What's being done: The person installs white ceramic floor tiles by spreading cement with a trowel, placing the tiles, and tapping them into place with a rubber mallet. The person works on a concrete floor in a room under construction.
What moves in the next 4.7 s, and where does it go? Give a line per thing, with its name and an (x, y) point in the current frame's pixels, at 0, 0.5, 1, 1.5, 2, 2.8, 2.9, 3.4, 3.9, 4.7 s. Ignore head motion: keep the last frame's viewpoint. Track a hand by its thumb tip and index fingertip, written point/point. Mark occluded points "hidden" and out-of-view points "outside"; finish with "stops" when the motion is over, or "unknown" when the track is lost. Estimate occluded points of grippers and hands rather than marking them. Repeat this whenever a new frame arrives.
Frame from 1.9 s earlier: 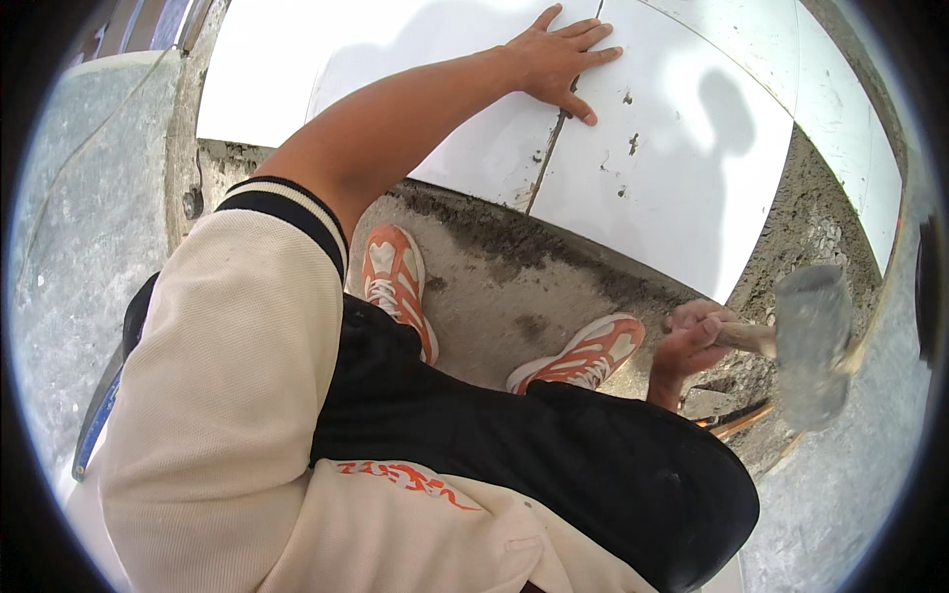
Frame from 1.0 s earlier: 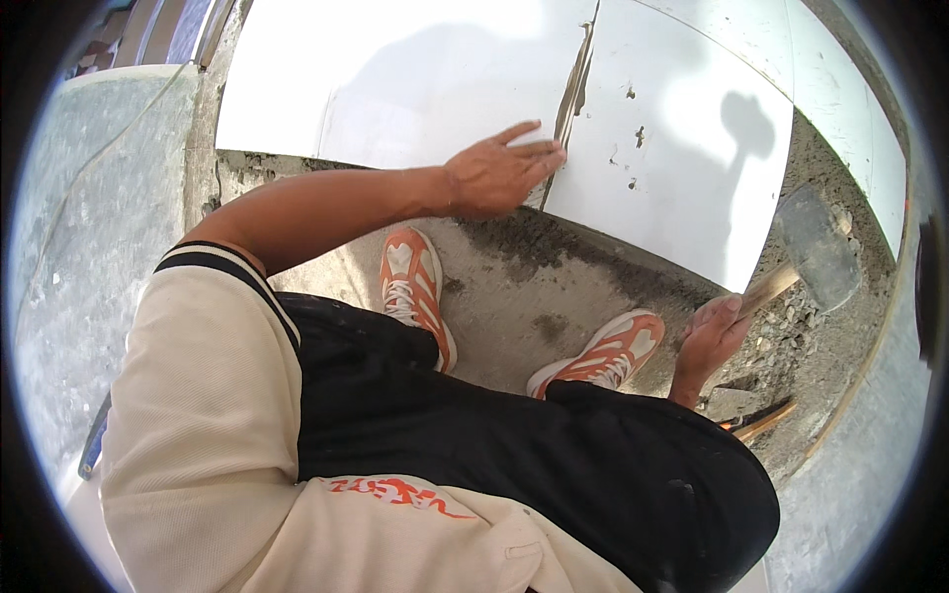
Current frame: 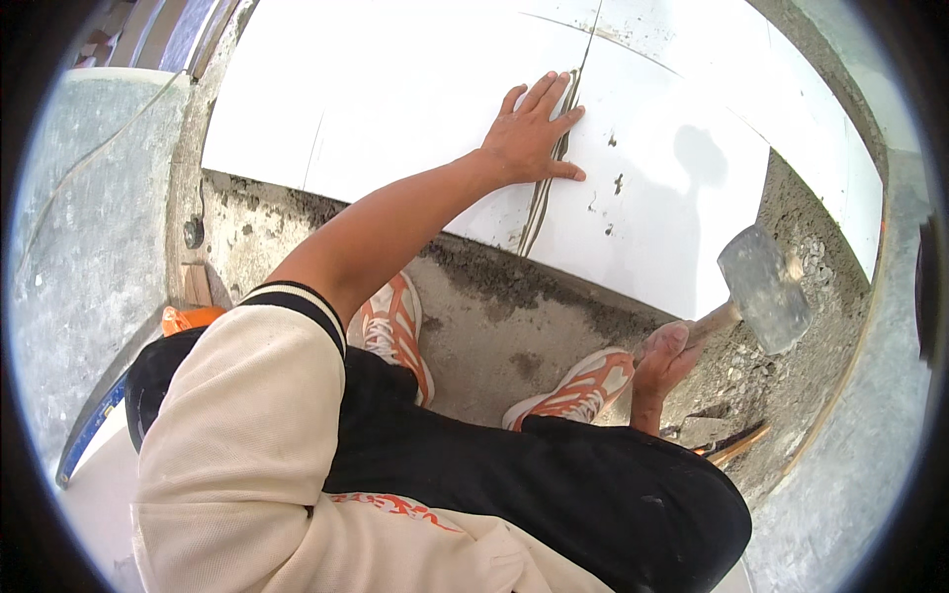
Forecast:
rubber mallet with wooden handle: (750, 299) (753, 211) (810, 291) (725, 234) (682, 271) (656, 275) (657, 275) (633, 271) (757, 275) (693, 262)
left hand: (581, 174)/(579, 108) (615, 95)/(592, 43) (615, 97)/(593, 45) (602, 93)/(580, 44) (692, 138)/(689, 94) (695, 142)/(694, 98) (693, 143)/(693, 98) (655, 117)/(651, 76) (646, 108)/(649, 67) (663, 174)/(671, 136)
right hand: (673, 324)/(664, 322) (711, 278)/(699, 284) (707, 279)/(692, 292) (673, 279)/(674, 288) (680, 317)/(692, 312) (702, 307)/(713, 298) (690, 316)/(703, 306) (651, 309)/(672, 303) (726, 315)/(725, 329) (672, 318)/(669, 319)

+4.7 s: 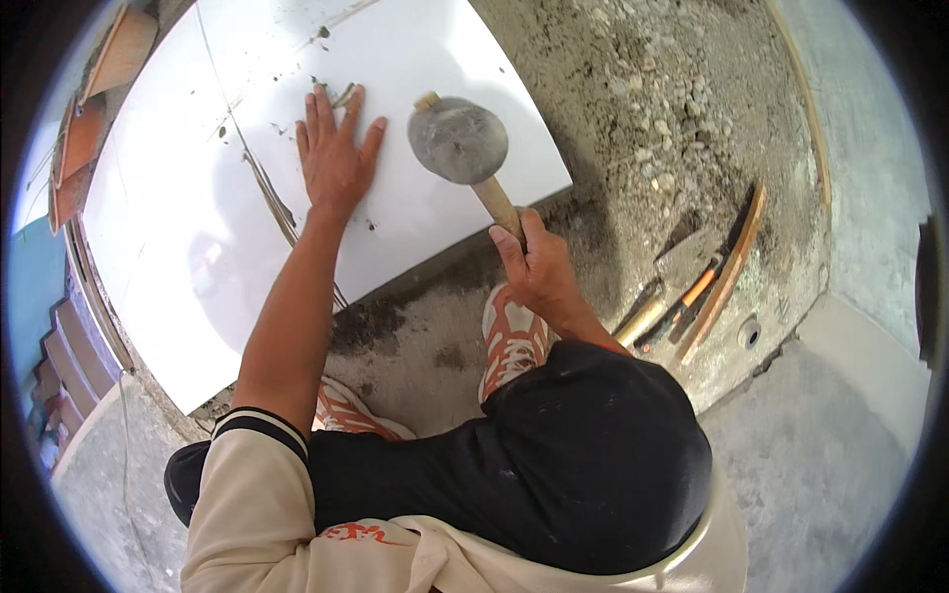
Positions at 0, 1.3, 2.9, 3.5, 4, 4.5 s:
rubber mallet with wooden handle: (470, 159) (500, 129) (599, 115) (451, 126) (439, 113) (473, 145)
left hand: (382, 121)/(358, 87) (391, 64)/(350, 38) (403, 18)/(376, 4) (263, 124)/(245, 111) (265, 123)/(248, 109) (277, 142)/(253, 121)
right hand: (495, 231)/(509, 224) (515, 201)/(520, 196) (586, 186)/(571, 188) (484, 193)/(483, 192) (455, 190)/(463, 186) (496, 222)/(499, 223)

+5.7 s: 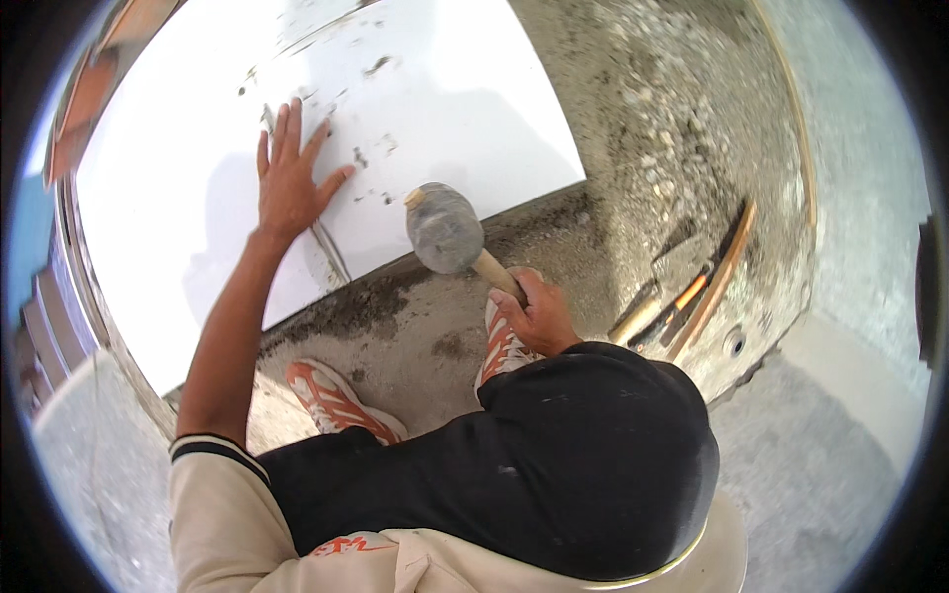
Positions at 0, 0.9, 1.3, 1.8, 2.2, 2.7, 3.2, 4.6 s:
rubber mallet with wooden handle: (458, 242) (462, 188) (468, 202) (454, 213) (459, 223) (460, 227) (511, 218) (535, 87)
left hand: (350, 169)/(322, 119) (409, 83)/(375, 58) (408, 84)/(371, 61) unknown
right hand: (495, 295)/(506, 280) (507, 263)/(522, 242) (503, 258)/(518, 247) (499, 259)/(517, 244) (505, 253)/(523, 243) (505, 251)/(525, 242) (510, 244)/(524, 236) (533, 136)/(543, 129)

